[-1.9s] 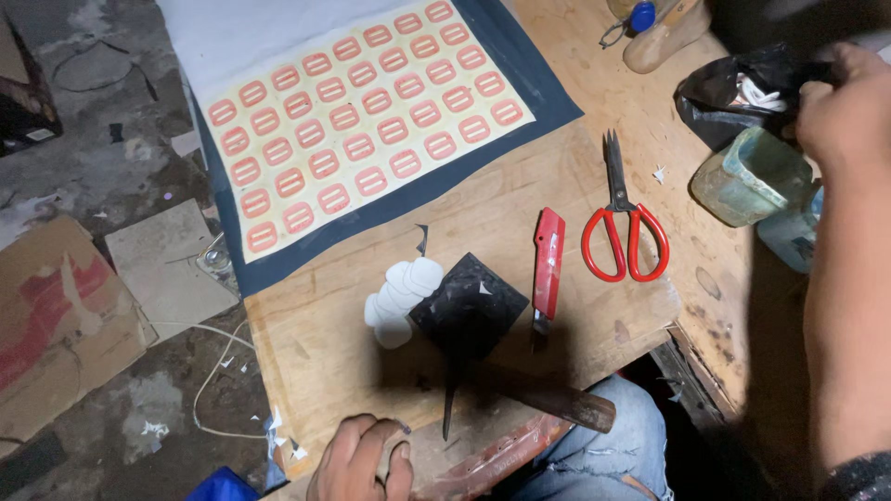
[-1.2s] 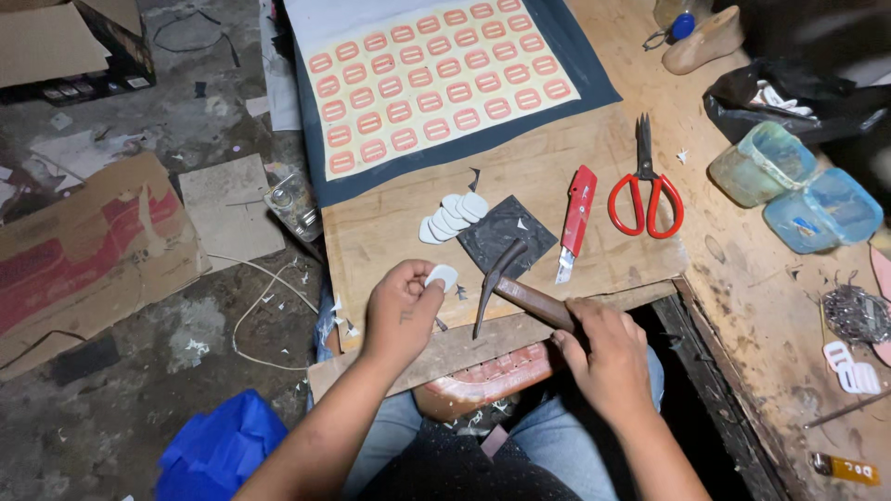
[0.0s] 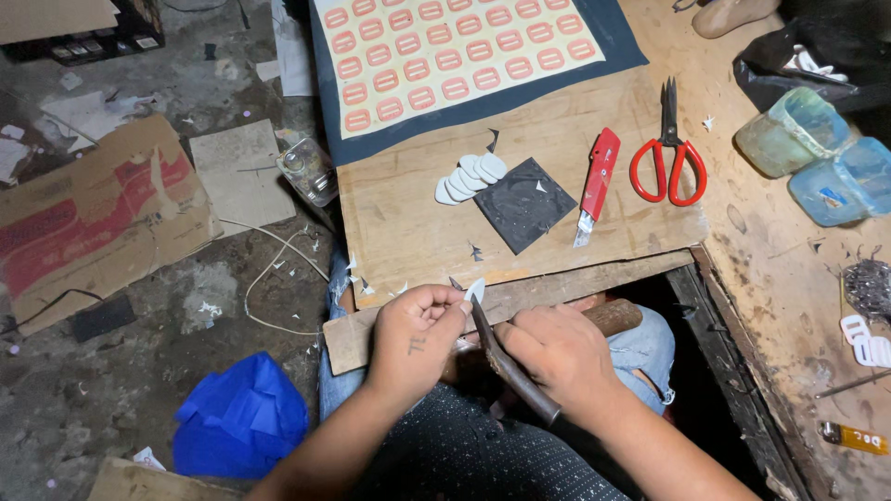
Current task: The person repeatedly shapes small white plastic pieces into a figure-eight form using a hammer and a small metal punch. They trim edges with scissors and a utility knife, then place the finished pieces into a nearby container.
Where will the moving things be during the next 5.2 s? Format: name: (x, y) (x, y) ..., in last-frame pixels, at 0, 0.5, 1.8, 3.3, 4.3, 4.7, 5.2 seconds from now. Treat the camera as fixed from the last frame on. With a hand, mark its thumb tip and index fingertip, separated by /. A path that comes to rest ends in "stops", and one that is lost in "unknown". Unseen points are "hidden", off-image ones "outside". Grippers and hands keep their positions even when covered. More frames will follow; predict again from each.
hammer with wooden handle: (536, 355) (560, 389) (544, 375) (534, 315) (499, 328) (473, 299) (461, 307)
small white plastic buckle piece: (475, 292) (493, 347) (471, 330) (445, 319) (432, 313) (427, 312) (415, 309)
left hand: (466, 308)/(469, 305) (476, 348)/(481, 350) (462, 339)/(462, 325) (437, 357)/(439, 338) (437, 337)/(419, 293) (433, 334)/(412, 288) (423, 338)/(394, 275)
right hand: (501, 361)/(501, 335) (508, 387)/(532, 377) (498, 371)/(507, 340) (520, 342)/(536, 331) (483, 317)/(476, 320) (456, 326)/(467, 305) (443, 331)/(457, 321)

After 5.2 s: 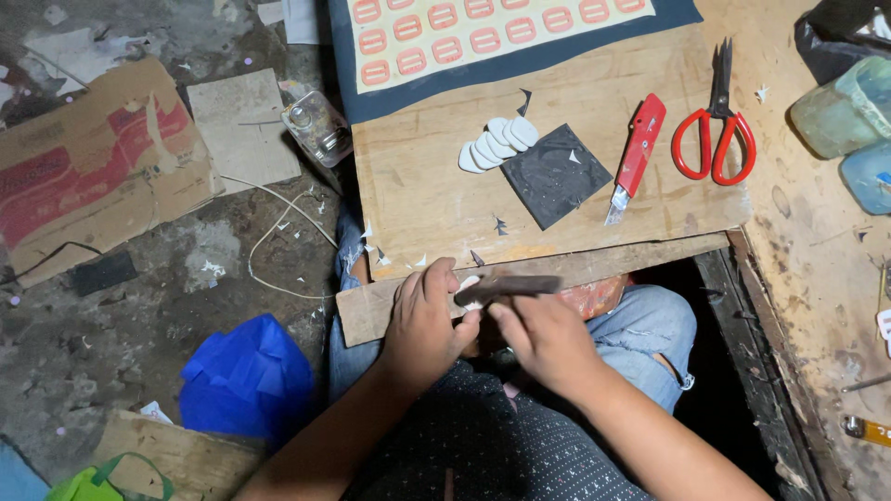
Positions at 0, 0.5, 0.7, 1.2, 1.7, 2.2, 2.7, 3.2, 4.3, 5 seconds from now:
hammer with wooden handle: (514, 292) (527, 329) (512, 359) (532, 323) (540, 305) (538, 366) (524, 380) (528, 383) (539, 348) (502, 320)
small white plastic buckle piece: (469, 291) (468, 298) (470, 300) (467, 307) (466, 306) (454, 303) (461, 322) (459, 321) (464, 324) (451, 323)
left hand: (474, 316)/(453, 261) (469, 319)/(453, 276) (471, 322)/(455, 284) (468, 328)/(454, 289) (465, 329)/(449, 294) (447, 310)/(451, 283) (452, 327)/(467, 307) (447, 325)/(458, 300) (440, 334)/(444, 325) (447, 352)/(445, 325)
right hand: (494, 312)/(506, 303) (517, 339)/(513, 297) (497, 365)/(485, 321) (518, 331)/(498, 291) (536, 328)/(526, 285) (513, 366)/(511, 338) (500, 387)/(494, 359) (502, 393)/(505, 361) (533, 359)/(542, 333) (481, 333)/(475, 293)

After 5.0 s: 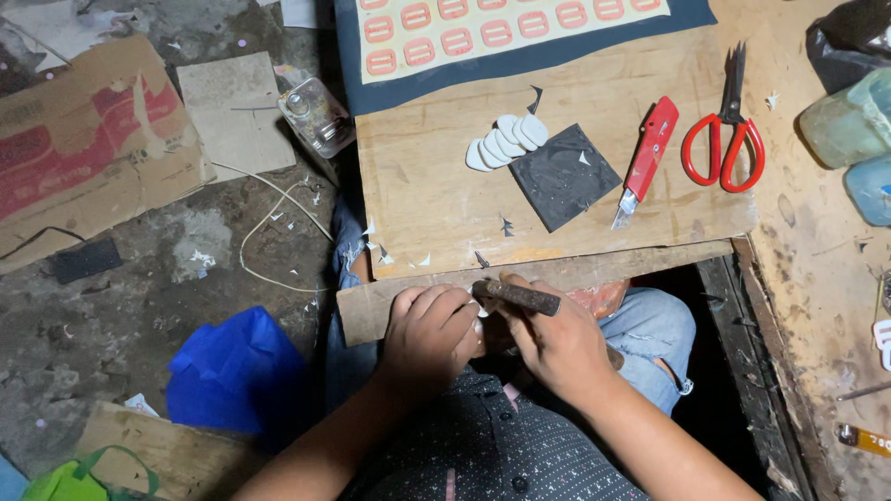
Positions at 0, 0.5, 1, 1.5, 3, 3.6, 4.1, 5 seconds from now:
hammer with wooden handle: (529, 303) (514, 306) (550, 291) (534, 355) (532, 405) (533, 412) (558, 331) (566, 349)
small white plastic buckle piece: (479, 306) (473, 308) (470, 289) (451, 302) (473, 328) (472, 325) (472, 313) (478, 312)
left hand: (475, 333)/(474, 308) (473, 327)/(467, 314) (463, 313)/(458, 299) (447, 309)/(455, 293) (452, 332)/(462, 326) (456, 325)/(468, 316) (454, 341)/(459, 326) (464, 332)/(467, 321)
right hand: (509, 316)/(505, 278) (495, 314)/(490, 279) (551, 311)/(533, 274) (504, 355)/(501, 340) (488, 376)/(506, 371) (489, 387)/(511, 385) (527, 334)/(537, 317) (528, 338)/(527, 299)

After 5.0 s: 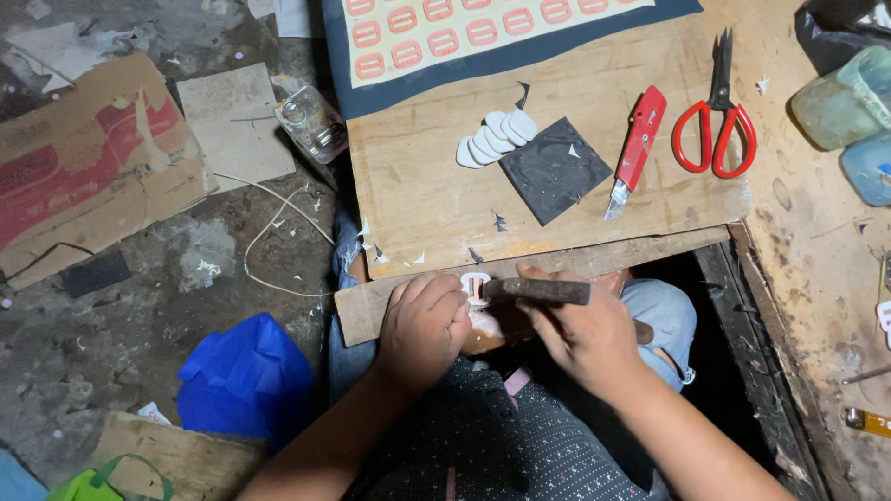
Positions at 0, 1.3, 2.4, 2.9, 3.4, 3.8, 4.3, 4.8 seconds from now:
hammer with wooden handle: (554, 296) (549, 291) (585, 243) (585, 243) (585, 243) (585, 243) (585, 243) (568, 334)
small white plastic buckle piece: (475, 288) (473, 284) (491, 282) (489, 314) (722, 182) outside hidden hidden
small white plastic blank piece: (521, 125) (521, 125) (521, 125) (521, 125) (521, 125) (521, 125) (521, 125) (525, 187)
left hand: (461, 309)/(464, 298) (457, 306)/(461, 291) (471, 293)/(477, 279) (471, 327)/(473, 301) (404, 306)/(406, 283) (412, 329)/(410, 309) (436, 303)/(435, 292) (495, 182)/(506, 144)
right hand: (525, 311)/(523, 271) (524, 303)/(513, 264) (509, 289)/(504, 275) (511, 314)/(494, 294) (748, 185)/(748, 175) outside (632, 295)/(628, 282) (570, 325)/(581, 295)

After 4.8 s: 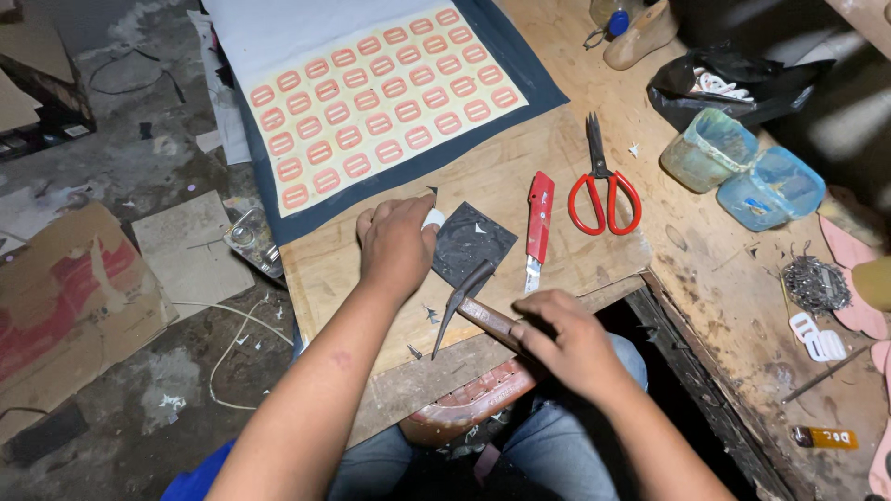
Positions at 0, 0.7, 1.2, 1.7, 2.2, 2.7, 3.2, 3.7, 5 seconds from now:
hammer with wooden handle: (496, 323) (520, 308) stops
small white plastic blank piece: (433, 218) (448, 293) (470, 308) (490, 319) (482, 327) (479, 337) (473, 343) (468, 348) (444, 357)
red-handled scissors: (600, 174) (598, 168) (581, 262) (554, 384) (535, 385) (529, 385) (523, 389) (522, 392) (509, 413)
left hand: (432, 228)/(434, 197) (439, 294)/(438, 268) (450, 312)/(450, 293) (458, 325)/(457, 309) (456, 328)/(448, 310) (452, 336)/(448, 316) (448, 338)/(445, 322) (445, 342)/(440, 325) (425, 342)/(417, 331)
right hand: (519, 331)/(522, 305) (586, 204)/(615, 191) (572, 322)/(561, 290) (594, 402)/(537, 390) (544, 435)/(532, 394) (534, 428)/(528, 394) (531, 430)/(523, 393) (531, 430)/(523, 398) (523, 444)/(504, 432)

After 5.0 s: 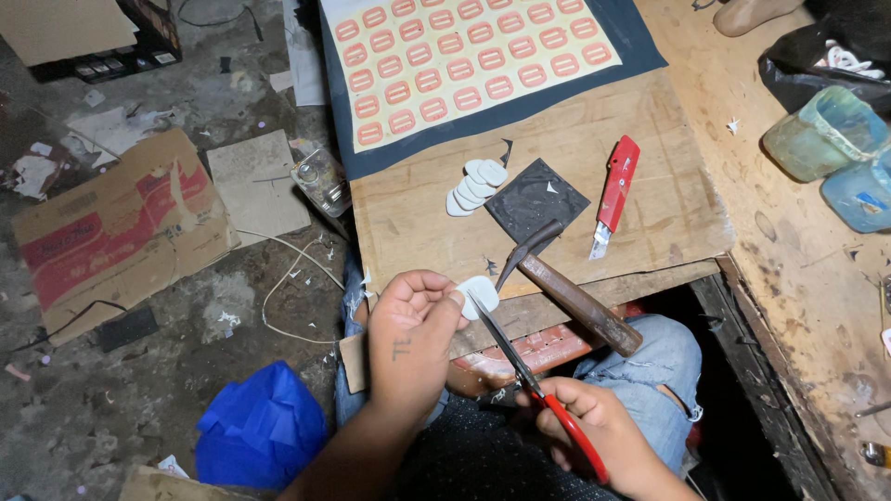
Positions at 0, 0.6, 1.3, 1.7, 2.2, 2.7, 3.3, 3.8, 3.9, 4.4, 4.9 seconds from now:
small white plastic blank piece: (476, 296) (474, 295) (465, 297) (446, 287) (450, 286) (445, 295) (443, 295) (424, 286) (426, 290) (429, 296) (426, 302)
red-handled scissors: (532, 385) (528, 386) (521, 385) (517, 390) (516, 391) (510, 392) (510, 391) (504, 388) (499, 381) stops
left hand: (456, 295)/(449, 283) (456, 294)/(447, 281) (442, 296)/(434, 280) (444, 303)/(445, 277) (430, 292)/(440, 289) (427, 298)/(439, 296) (425, 299)/(435, 297) (414, 300)/(418, 280) (417, 302)/(421, 285) (419, 304)/(423, 298) (418, 305)/(424, 298)
right hand: (541, 421)/(523, 405) (531, 427)/(518, 400) (525, 428)/(524, 416) (533, 419)/(506, 401) (520, 428)/(504, 403) (513, 433)/(497, 408) (510, 432)/(502, 414) (502, 436)/(496, 402) (501, 432)/(497, 397) (510, 422)/(500, 391) (510, 421)/(501, 396)

